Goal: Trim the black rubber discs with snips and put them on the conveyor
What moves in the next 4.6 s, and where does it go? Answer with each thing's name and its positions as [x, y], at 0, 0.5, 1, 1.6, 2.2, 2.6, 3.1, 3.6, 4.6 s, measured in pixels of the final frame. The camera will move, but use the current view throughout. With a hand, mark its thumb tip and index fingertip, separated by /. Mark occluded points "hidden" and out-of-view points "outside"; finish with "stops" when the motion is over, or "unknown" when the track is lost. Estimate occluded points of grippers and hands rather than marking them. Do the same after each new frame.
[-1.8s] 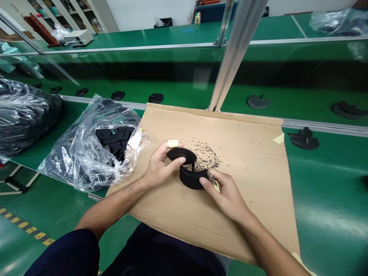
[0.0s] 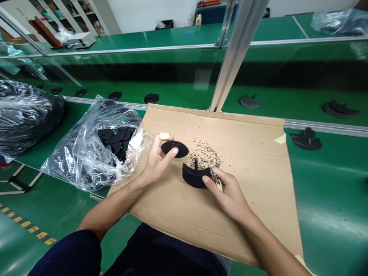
yellow-handled snips: [217, 180] [217, 180] [214, 181] [213, 187] [215, 196] [214, 198] [214, 199] [220, 192] [229, 167]
black oval rubber disc: [175, 149] [178, 152] [193, 174] [191, 174] [190, 177] [191, 179] [189, 181] [190, 182] [194, 199]
black crescent rubber piece: [196, 178] [196, 178] [195, 184] [194, 186] [194, 180] [195, 182] [193, 184] [194, 184] [199, 206]
left hand: [179, 148]/[171, 140] [182, 152]/[179, 143] [190, 170]/[202, 161] [196, 177]/[203, 161] [200, 186]/[201, 172] [198, 185]/[203, 177] [199, 188]/[201, 179] [190, 175]/[201, 179] [203, 211]/[210, 203]
right hand: [202, 174]/[207, 183] [202, 174]/[205, 182] [200, 176]/[206, 185] [198, 179]/[208, 191] [207, 183]/[200, 183] [204, 184]/[200, 184] [205, 186]/[199, 184] [205, 182]/[201, 183] [212, 160]/[219, 157]

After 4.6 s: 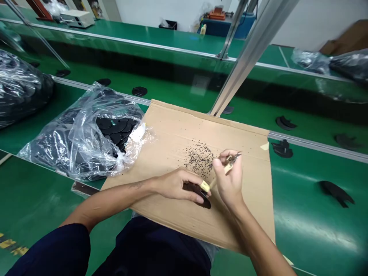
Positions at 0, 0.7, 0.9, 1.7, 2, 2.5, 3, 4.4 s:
yellow-handled snips: [229, 165] [212, 156] [220, 155] [210, 170] [211, 172] [211, 169] [216, 170] [212, 169]
black oval rubber disc: [195, 192] [186, 184] [184, 165] [198, 157] [198, 160] [198, 161] [200, 161] [202, 163]
black crescent rubber piece: [200, 198] [190, 186] [187, 167] [200, 160] [200, 163] [201, 163] [202, 164] [203, 166]
left hand: [204, 202]/[209, 195] [204, 193]/[209, 188] [201, 176]/[205, 167] [198, 169]/[200, 160] [197, 171]/[203, 164] [196, 170]/[203, 159] [196, 164]/[193, 158] [192, 167]/[201, 161]
right hand: [215, 158]/[220, 156] [201, 163]/[211, 140] [210, 161]/[215, 143] [205, 173]/[205, 159] [206, 175]/[205, 161] [207, 170]/[208, 160] [205, 171]/[209, 159] [210, 170]/[208, 161]

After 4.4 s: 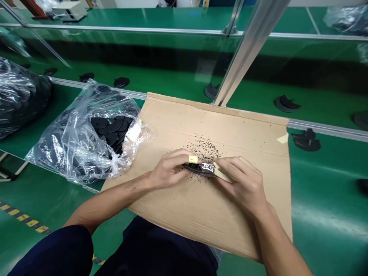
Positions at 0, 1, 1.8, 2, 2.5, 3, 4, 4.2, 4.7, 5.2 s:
yellow-handled snips: [216, 169] [217, 168] [225, 175] [230, 171] [227, 170] [239, 167] [237, 163] [236, 163] [234, 165] [229, 168]
black oval rubber disc: [197, 168] [202, 167] [208, 178] [206, 180] [182, 88] [177, 87] [156, 85] stops
black crescent rubber piece: [199, 172] [205, 171] [212, 187] [220, 192] [181, 91] [176, 90] [156, 87] stops
black crescent rubber piece: [212, 91] [212, 91] [212, 91] [212, 91] [212, 91] [202, 89] [209, 172] [209, 173] [208, 177] [205, 185]
black oval rubber disc: hidden hidden hidden hidden hidden hidden [116, 123] [134, 123] [203, 153] [202, 169]
left hand: [192, 167]/[201, 160] [195, 167]/[205, 157] [199, 165]/[196, 173] [198, 172]/[192, 170] [189, 81]/[187, 80] [204, 80]/[201, 76] [121, 124]/[120, 118] [129, 120]/[136, 115] [202, 159]/[204, 142] [205, 180]/[211, 157]
right hand: [213, 170]/[210, 160] [216, 167]/[213, 159] [212, 171]/[211, 163] [219, 166]/[218, 159] [224, 167]/[221, 158] [231, 162]/[228, 158] [220, 163]/[220, 159] [219, 164]/[220, 159] [218, 167]/[219, 162] [211, 173]/[215, 167]

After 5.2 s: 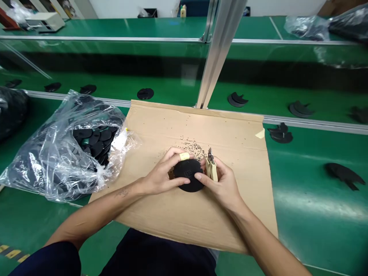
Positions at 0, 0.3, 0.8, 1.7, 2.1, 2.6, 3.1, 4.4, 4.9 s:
yellow-handled snips: [211, 166] [211, 166] [210, 167] [208, 175] [206, 184] [205, 185] [210, 170] [202, 167] [201, 168]
black crescent rubber piece: [191, 184] [191, 183] [191, 184] [190, 176] [187, 176] [185, 177] [180, 168] stops
black oval rubber disc: [187, 169] [187, 170] [188, 172] [186, 171] [181, 173] [180, 176] [176, 166] stops
left hand: [191, 179]/[194, 156] [190, 180]/[194, 157] [190, 177]/[197, 159] [188, 176]/[194, 154] [190, 181]/[194, 167] [190, 180]/[193, 172] [188, 173]/[188, 162] [186, 171]/[191, 158] [186, 172]/[192, 157]
right hand: [194, 172]/[200, 166] [194, 171]/[200, 165] [193, 169]/[199, 165] [194, 170]/[198, 170] [197, 177]/[196, 177] [194, 179]/[195, 179] [196, 170]/[196, 159] [200, 165]/[197, 160] [200, 166]/[198, 161]

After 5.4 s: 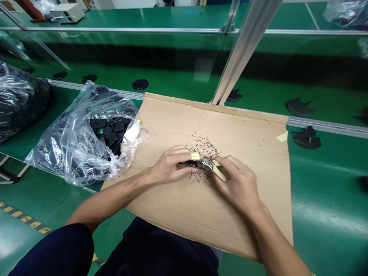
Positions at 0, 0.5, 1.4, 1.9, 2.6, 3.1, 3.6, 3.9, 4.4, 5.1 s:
yellow-handled snips: [214, 168] [212, 181] [216, 170] [217, 170] [216, 170] [217, 172] [218, 167] [218, 165] [224, 172] [226, 171]
black crescent rubber piece: [193, 165] [195, 168] [198, 170] [199, 171] [199, 172] [202, 173] [202, 169] [197, 167] [204, 175] [187, 87]
black oval rubber disc: [190, 163] [192, 166] [195, 167] [196, 167] [196, 168] [199, 171] [199, 167] [194, 165] [204, 170] [187, 84]
left hand: [199, 169]/[203, 158] [196, 168]/[203, 161] [192, 166]/[202, 162] [191, 167]/[204, 162] [189, 165]/[204, 163] [192, 167]/[206, 165] [193, 169]/[206, 162] [194, 168]/[203, 160] [196, 162]/[202, 166] [184, 83]/[185, 86]
right hand: [214, 167]/[210, 160] [210, 173]/[205, 171] [215, 166]/[211, 160] [216, 165]/[213, 160] [217, 165]/[214, 161] [217, 167]/[214, 165] [219, 163]/[217, 157] [221, 163]/[218, 155] [214, 167]/[214, 164] [222, 167]/[220, 159]

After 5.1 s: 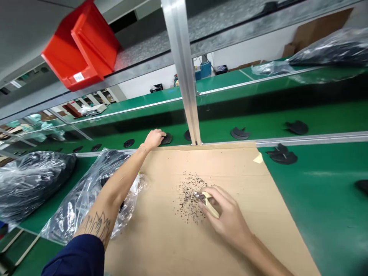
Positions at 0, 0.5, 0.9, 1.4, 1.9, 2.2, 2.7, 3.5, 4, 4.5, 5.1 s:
yellow-handled snips: [208, 202] [206, 203] [215, 194] [210, 192] [209, 195] [208, 195] [209, 194] [206, 201] [205, 201] [205, 202] [200, 224]
black crescent rubber piece: [166, 140] [152, 141] stops
black oval rubber disc: [166, 138] [152, 139] stops
black crescent rubber piece: [187, 136] [186, 137] [182, 169] [185, 203] [186, 203] [186, 204] [187, 204] [186, 209] [185, 212] [186, 212] [182, 212]
black oval rubber disc: hidden hidden hidden hidden hidden hidden [112, 178] [181, 192] [185, 199] [186, 201] [180, 209]
left hand: [166, 136]/[168, 137] [189, 130]/[186, 129] [183, 167]/[180, 162] [128, 178]/[130, 179] [121, 179]/[122, 172] [121, 177]/[117, 175] [116, 180]/[116, 178] [179, 188]/[179, 183] [180, 198]/[186, 185] [181, 201]/[187, 188] [186, 216]/[190, 203]
right hand: [205, 199]/[199, 191] [205, 201]/[199, 193] [203, 191]/[201, 182] [193, 194]/[198, 192] [193, 194]/[198, 192] [193, 195]/[198, 193] [194, 195]/[198, 193] [191, 202]/[195, 200] [189, 202]/[196, 203] [189, 200]/[195, 203] [195, 213]/[188, 214]

